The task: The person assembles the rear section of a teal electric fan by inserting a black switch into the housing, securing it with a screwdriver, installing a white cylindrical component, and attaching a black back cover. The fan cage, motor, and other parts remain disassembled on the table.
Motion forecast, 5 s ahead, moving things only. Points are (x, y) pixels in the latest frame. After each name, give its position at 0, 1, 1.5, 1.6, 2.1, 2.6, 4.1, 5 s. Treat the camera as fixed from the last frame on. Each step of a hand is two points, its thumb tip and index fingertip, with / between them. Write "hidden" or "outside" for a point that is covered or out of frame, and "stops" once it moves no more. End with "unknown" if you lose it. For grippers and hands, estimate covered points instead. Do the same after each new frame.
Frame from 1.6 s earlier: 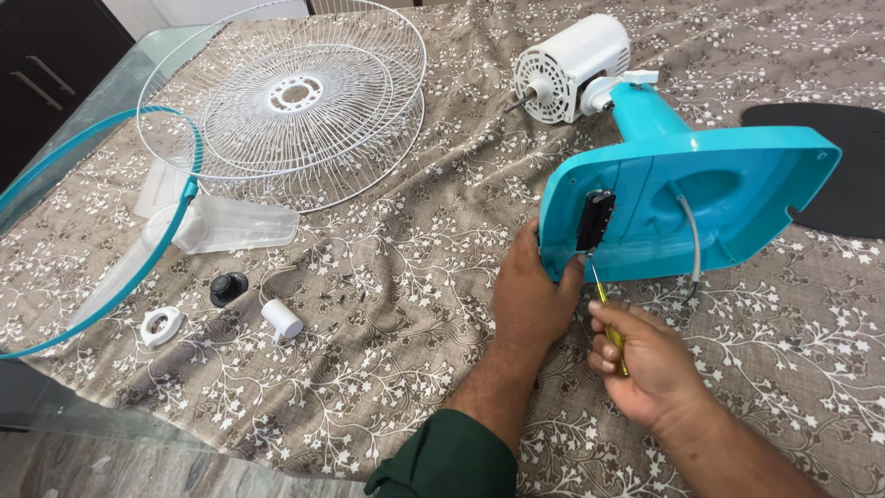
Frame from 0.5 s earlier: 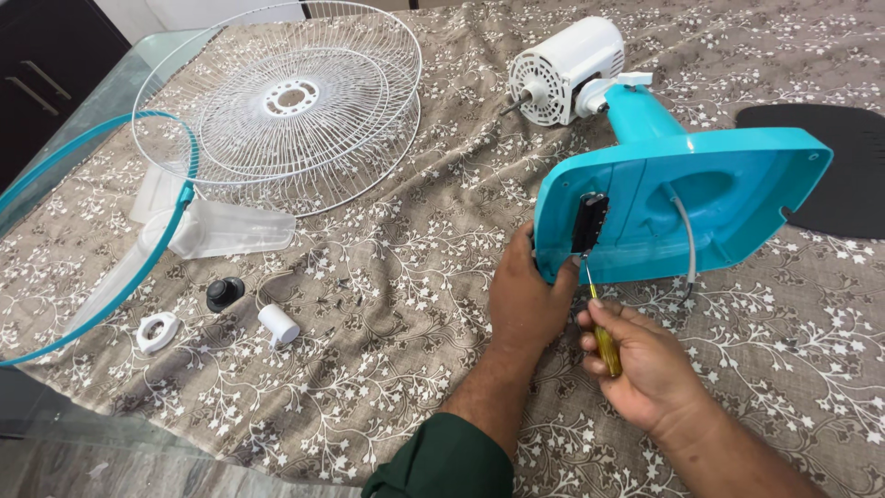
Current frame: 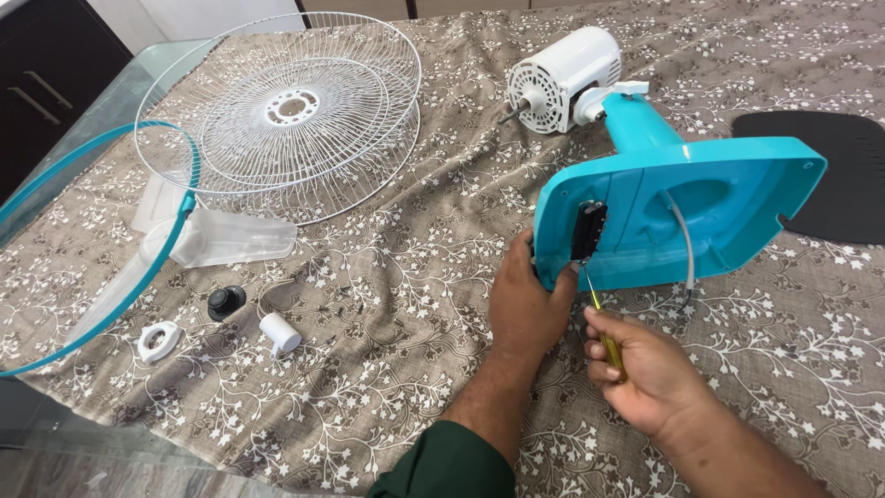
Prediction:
yellow-handled screwdriver: (602, 318) (586, 322) (585, 319) (582, 330) (521, 334) (412, 285) (405, 285) (405, 285)
white cylindrical capacitor: (279, 333) (279, 333) (279, 333) (279, 333) (279, 333) (279, 333) (506, 348) (499, 354)
left hand: (571, 266)/(539, 230) (566, 268)/(538, 231) (561, 270)/(533, 233) (552, 266)/(519, 229) (503, 296)/(508, 314) (393, 290)/(394, 287) (478, 338)/(490, 324) (484, 373)/(466, 316)
right hand: (596, 306)/(594, 316) (589, 306)/(575, 319) (599, 302)/(579, 316) (591, 308)/(570, 325) (509, 348)/(511, 335) (478, 353)/(488, 306) (516, 376)/(495, 331) (508, 383)/(511, 340)

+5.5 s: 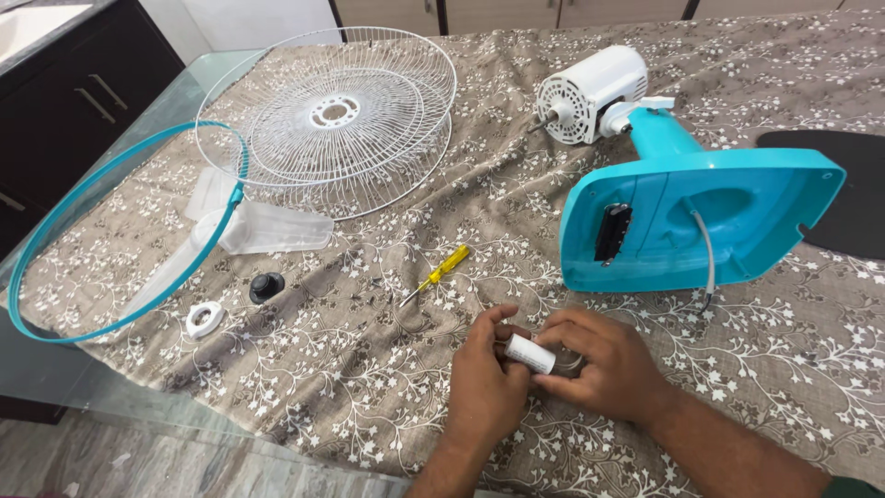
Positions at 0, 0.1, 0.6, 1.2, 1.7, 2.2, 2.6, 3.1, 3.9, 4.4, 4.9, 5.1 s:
white cylindrical capacitor: (530, 354) (531, 353) (554, 333) (637, 301) (644, 305) (624, 336) (546, 361) (543, 366) (542, 359) (552, 348) (593, 307) (654, 260)
left hand: (516, 362)/(512, 309) (516, 361)/(514, 309) (539, 342)/(536, 318) (614, 302)/(614, 291) (622, 305)/(613, 290) (450, 301)/(430, 279) (356, 342)/(308, 311) (350, 351)/(302, 320) (307, 312)/(290, 298) (289, 283)/(288, 280) (311, 258)/(309, 245) (435, 256)/(447, 242)
right hand: (539, 385)/(542, 344) (541, 381)/(542, 341) (564, 365)/(569, 333) (633, 329)/(643, 292) (630, 333)/(640, 296) (602, 355)/(617, 321) (530, 379)/(520, 319) (526, 389)/(519, 326) (528, 380)/(523, 327) (538, 368)/(539, 339) (580, 322)/(585, 306) (636, 277)/(646, 255)

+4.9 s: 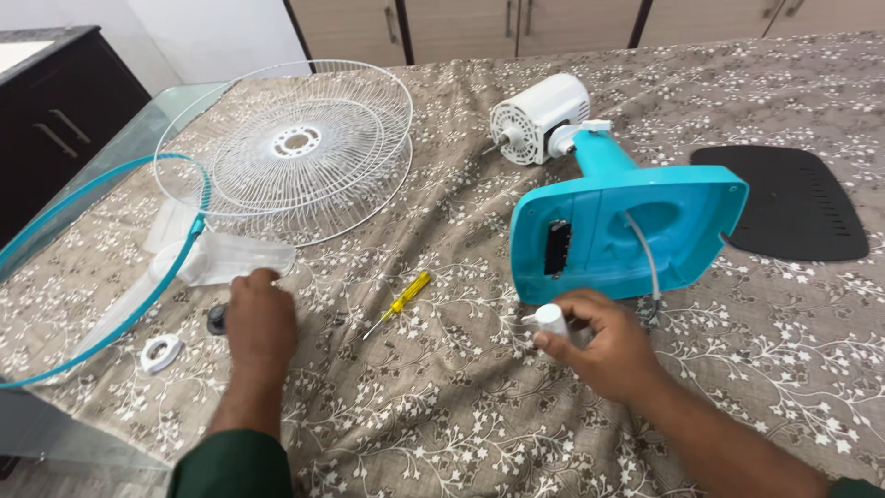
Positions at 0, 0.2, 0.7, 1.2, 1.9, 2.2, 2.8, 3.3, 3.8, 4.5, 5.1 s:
white cylindrical capacitor: (552, 322) (604, 274) (632, 275) (632, 283) (625, 284) (626, 290) (623, 288) (617, 274) (616, 271) (636, 283) (643, 285)
left hand: (278, 287)/(275, 274) (401, 279)/(413, 265) (591, 282)/(605, 289) (596, 279)/(589, 273) (600, 289)/(596, 281) (608, 292)/(594, 277) (604, 289)/(597, 286) (603, 292)/(594, 290) (605, 289)/(602, 278) (615, 306)/(616, 284) (615, 295)/(623, 292)
right hand: (539, 338)/(545, 321) (588, 292)/(597, 270) (620, 284)/(633, 260) (620, 295)/(628, 274) (613, 303)/(622, 275) (618, 309)/(620, 280) (615, 308)/(616, 277) (628, 297)/(633, 270) (631, 290)/(628, 277) (635, 298)/(625, 270) (650, 295)/(641, 270)

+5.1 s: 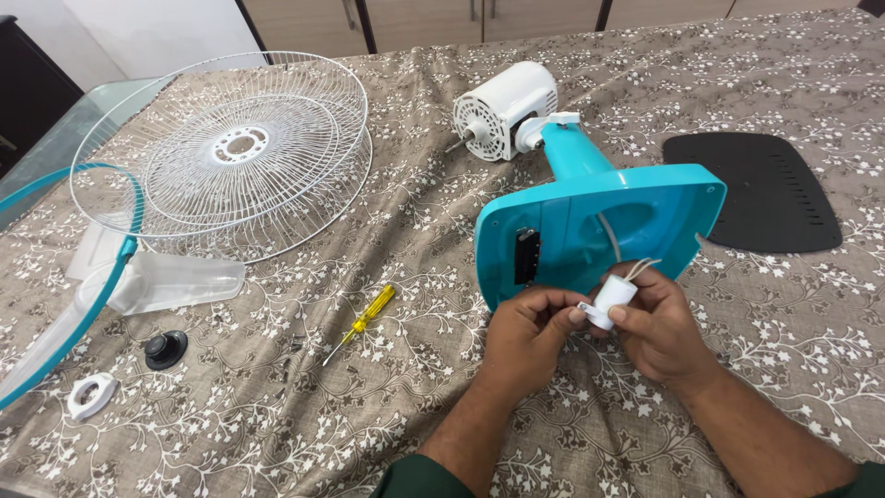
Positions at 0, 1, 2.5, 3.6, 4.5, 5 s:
white cylindrical capacitor: (611, 299) (616, 241) (634, 230) (635, 221) (627, 215) (623, 223)
left hand: (582, 312)/(590, 309) (559, 303)/(556, 294) (607, 243)/(595, 242) (610, 239)/(599, 241) (611, 236)/(604, 220) (607, 235)/(601, 220)
right hand: (619, 309)/(608, 280) (613, 252)/(636, 211) (630, 248)/(643, 217) (633, 238)/(642, 202) (623, 245)/(640, 217) (613, 244)/(639, 232)

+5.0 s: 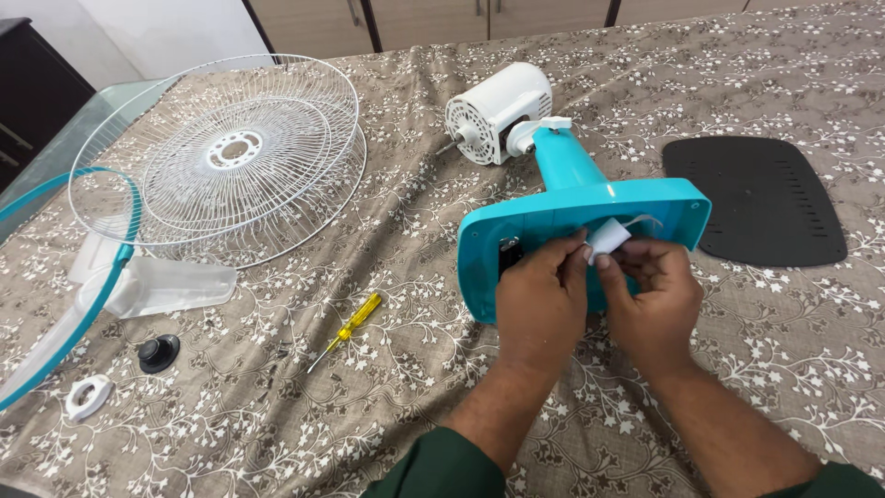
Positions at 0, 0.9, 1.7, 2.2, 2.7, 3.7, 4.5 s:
yellow-handled screwdriver: (346, 332) (346, 332) (346, 332) (349, 331) (580, 391) (595, 393) (588, 395)
white cylindrical capacitor: (608, 237) (586, 261) (573, 262) (574, 261) (570, 261) (593, 261) (590, 261)
left hand: (588, 250)/(583, 234) (573, 258)/(574, 241) (392, 309)/(380, 295) (361, 334)/(355, 322) (588, 402)/(584, 383) (610, 330)/(580, 256) (564, 308)/(576, 256)
right hand: (600, 256)/(628, 245) (580, 277)/(592, 255) (577, 284)/(586, 261) (578, 286)/(588, 261) (603, 273)/(585, 254) (609, 269)/(595, 252) (610, 416)/(592, 379)

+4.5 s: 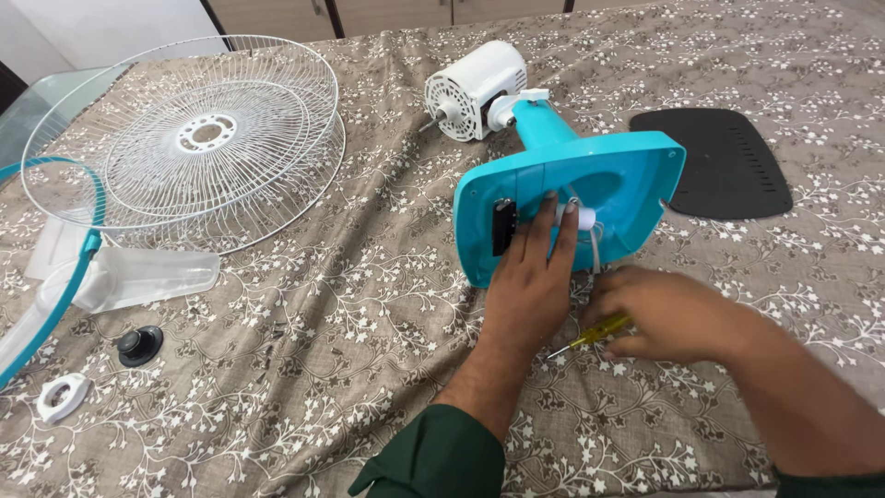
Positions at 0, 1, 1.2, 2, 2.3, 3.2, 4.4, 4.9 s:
yellow-handled screwdriver: (589, 336) (607, 242) (605, 241) (613, 261) (614, 260) (598, 256) stops
left hand: (559, 262)/(569, 209) (554, 262)/(571, 209) (554, 261)/(572, 208) (554, 262)/(572, 210) (557, 262)/(573, 217) (467, 268)/(455, 225) stops
right hand: (606, 359)/(587, 329) (621, 254)/(609, 257) (620, 254)/(606, 259) (623, 248)/(610, 267) (620, 248)/(612, 265) (614, 239)/(586, 258) (602, 239)/(594, 251) (595, 247)/(586, 258)

